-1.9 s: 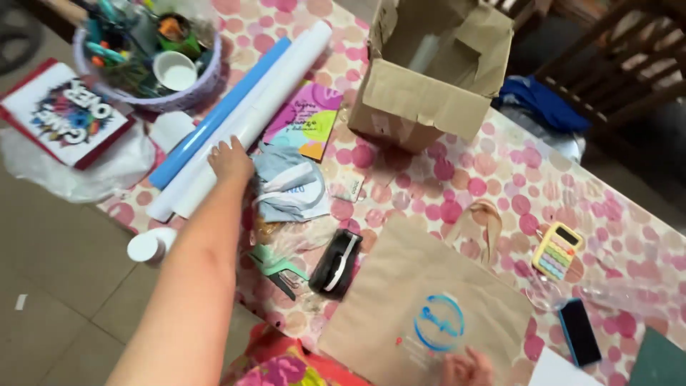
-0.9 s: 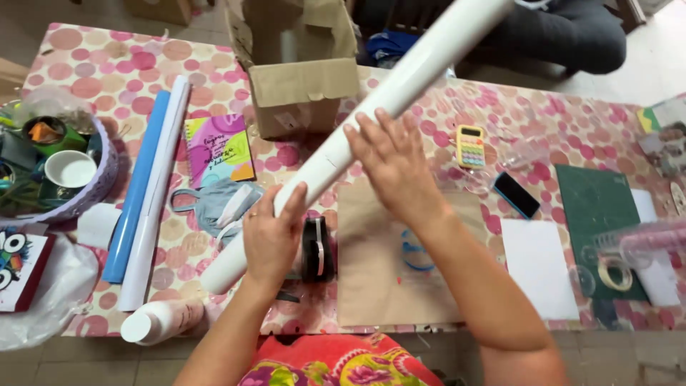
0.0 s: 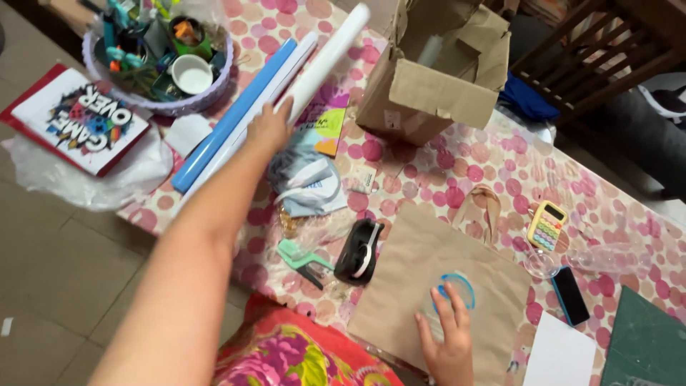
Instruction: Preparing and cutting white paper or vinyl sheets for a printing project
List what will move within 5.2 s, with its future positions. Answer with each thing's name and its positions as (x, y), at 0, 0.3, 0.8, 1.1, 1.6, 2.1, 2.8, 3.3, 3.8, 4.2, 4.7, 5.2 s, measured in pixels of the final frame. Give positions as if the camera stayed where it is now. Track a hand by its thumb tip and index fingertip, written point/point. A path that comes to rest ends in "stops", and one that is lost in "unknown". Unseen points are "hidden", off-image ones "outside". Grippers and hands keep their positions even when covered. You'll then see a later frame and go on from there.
glossy white vinyl roll: (295, 102) (286, 126) stops
large rolled lavender-white sheet: (255, 110) (255, 110) (259, 95) (260, 57) (601, 307) outside outside outside outside outside outside outside
left hand: (293, 128)/(289, 100) (270, 125)/(254, 110) (249, 131)/(236, 116) (267, 71)/(245, 25) (413, 262)/(419, 220) (494, 321)/(494, 272) (541, 353)/(542, 302) (530, 350)/(528, 301) (537, 349)/(526, 290) (544, 311)/(540, 279) (557, 323)/(543, 293) (541, 308)/(532, 275)
right hand: (420, 318)/(435, 294) (430, 321)/(445, 303) (421, 310)/(435, 290) (422, 281)/(432, 255) (473, 225)/(507, 201) (549, 284)/(576, 269) (596, 301)/(617, 296) (599, 313)/(611, 307) (587, 300)/(591, 287) (580, 299)/(584, 287) (591, 316)/(603, 315) (570, 343)/(571, 342)

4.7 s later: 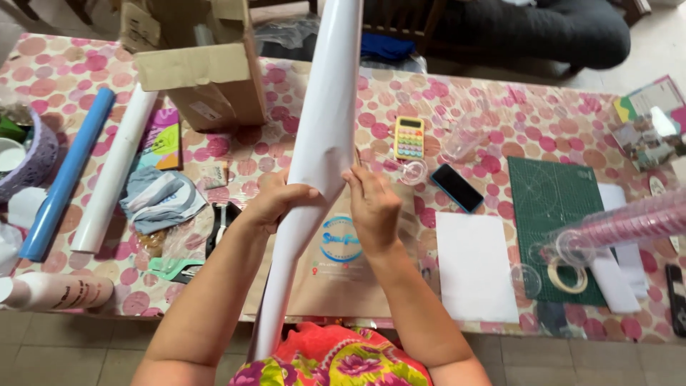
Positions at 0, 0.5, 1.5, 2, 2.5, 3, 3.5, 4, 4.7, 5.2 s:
large rolled lavender-white sheet: (322, 166) (326, 167) (358, 182) (343, 175) (322, 194) (315, 201) (315, 205) (313, 194) stops
left hand: (321, 194)/(319, 178) (333, 193)/(327, 171) (360, 210)/(361, 182) (318, 187)/(327, 182) (287, 195)/(291, 184) (284, 201)/(265, 175) (305, 211)/(305, 195) (333, 247)/(334, 219) stops
right hand: (344, 174)/(353, 168) (384, 213)/(386, 211) (452, 231)/(438, 232) (362, 185)/(378, 166) (381, 203)/(402, 179) (388, 217)/(396, 207) (370, 242)/(394, 224) (380, 194)/(391, 182) (411, 220)/(415, 212) (487, 277)/(524, 280)

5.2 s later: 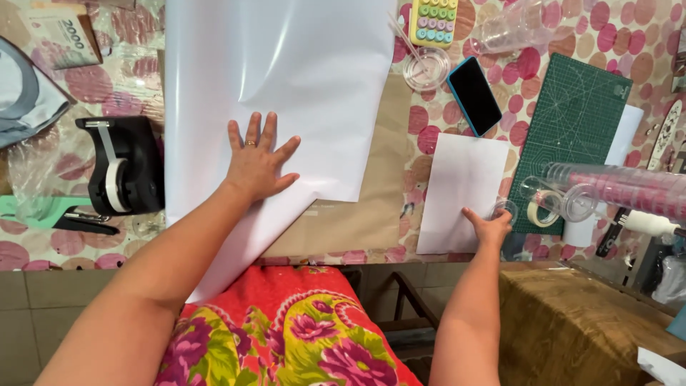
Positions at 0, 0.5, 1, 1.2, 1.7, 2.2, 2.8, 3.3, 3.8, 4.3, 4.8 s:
white A4 paper sheet: (463, 194) (458, 201) (460, 204) (404, 191) (287, 132) (296, 120) (295, 134) (300, 139) (303, 114) (320, 110) (323, 114)
left hand: (297, 178)/(298, 140) (297, 178)/(297, 140) (294, 178)/(295, 140) (295, 178)/(296, 138) (287, 177)/(280, 151) (289, 162)/(281, 140) (287, 160)/(295, 129) (293, 168)/(297, 132) (300, 118)/(315, 101) (331, 130)/(349, 91) (336, 133)/(356, 93)
right hand: (463, 210)/(499, 214) (456, 223)/(491, 228) (451, 234)/(482, 221) (379, 269)/(379, 236) (339, 130)/(339, 82) (295, 167)/(308, 130) (302, 181)/(309, 142) (320, 128)/(337, 90) (343, 140)/(369, 127) (329, 167)/(355, 142) (369, 64)/(374, 83)

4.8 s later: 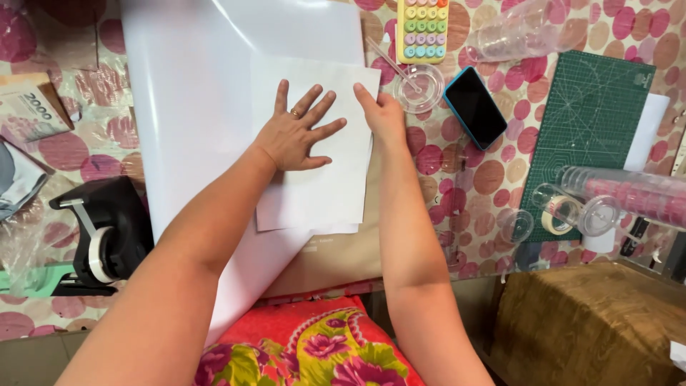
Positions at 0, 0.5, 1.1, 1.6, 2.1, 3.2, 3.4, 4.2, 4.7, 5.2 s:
large rolled lavender-white sheet: (220, 118) (220, 118) (220, 118) (220, 118) (220, 118) (222, 142) (233, 124) (224, 154) stops
clear plastic lid with straw: (418, 88) (424, 89) (454, 84) stops
left hand: (330, 162)/(347, 120) (329, 164)/(347, 122) (332, 164)/(353, 122) (330, 166)/(350, 123) (325, 178)/(336, 134) (327, 187)/(339, 139) (325, 187)/(339, 141) (319, 148)/(325, 138) outside outside
right hand: (359, 86)/(366, 103) (364, 75)/(366, 64) (377, 139)/(380, 121) (341, 197)/(351, 169) (336, 218)/(346, 209) (292, 306)/(311, 291) (299, 304)/(301, 297) (243, 212)/(254, 182) (273, 200)/(275, 182) (272, 203)/(272, 182)

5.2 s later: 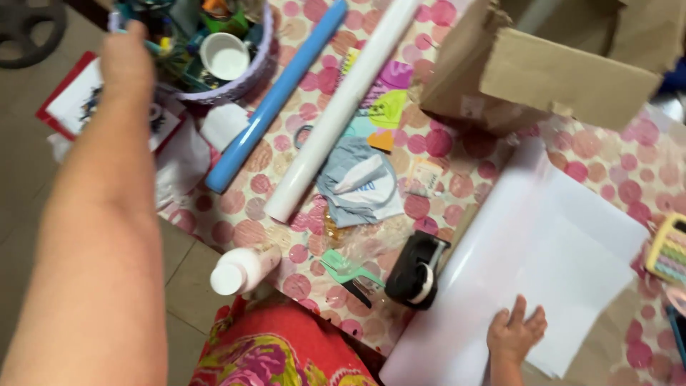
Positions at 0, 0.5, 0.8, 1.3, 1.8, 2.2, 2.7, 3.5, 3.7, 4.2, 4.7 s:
teal-handled scissors: (150, 45) (283, 182) (555, 331) (539, 314) (553, 314) (554, 337) (558, 369) outside outside (553, 384) (544, 377)
left hand: (137, 37)/(139, 34) (327, 187)/(319, 214) (535, 309)/(529, 314) (530, 296)/(517, 297) (518, 311)/(528, 296) (509, 308)/(526, 295) (505, 304)/(530, 299) (496, 308)/(522, 297) (498, 310)/(526, 298) (500, 312)/(529, 302) (501, 313)/(530, 302)
right hand: (507, 310)/(522, 295) (497, 305)/(516, 293) (484, 302)/(502, 295) (501, 315)/(516, 311) (550, 333)/(560, 324) (545, 354)/(564, 357) outside outside outside outside outside

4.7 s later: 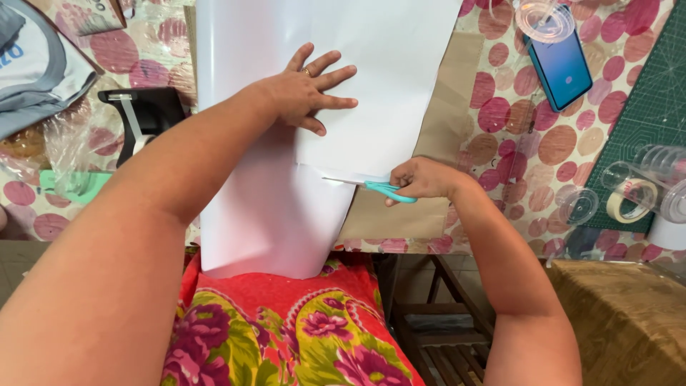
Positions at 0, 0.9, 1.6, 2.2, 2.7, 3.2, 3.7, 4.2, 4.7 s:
teal-handled scissors: (371, 186) (353, 181) (339, 182) (346, 187) (354, 241) (307, 216) (304, 222) (275, 189) (276, 177)
left hand: (321, 133)/(354, 103) (324, 133)/(355, 103) (325, 134)/(356, 104) (326, 134)/(355, 103) (319, 133)/(350, 103) (319, 122)/(348, 100) (317, 121)/(347, 97) (316, 116)/(346, 95) (312, 90)/(346, 90)
right hand: (387, 204)/(400, 198) (367, 201)/(388, 193) (353, 200)/(378, 189) (362, 208)/(385, 199) (349, 267)/(362, 274) (297, 236)/(304, 248) (288, 238)/(298, 244) (262, 209)/(280, 227) (263, 196)/(269, 209)

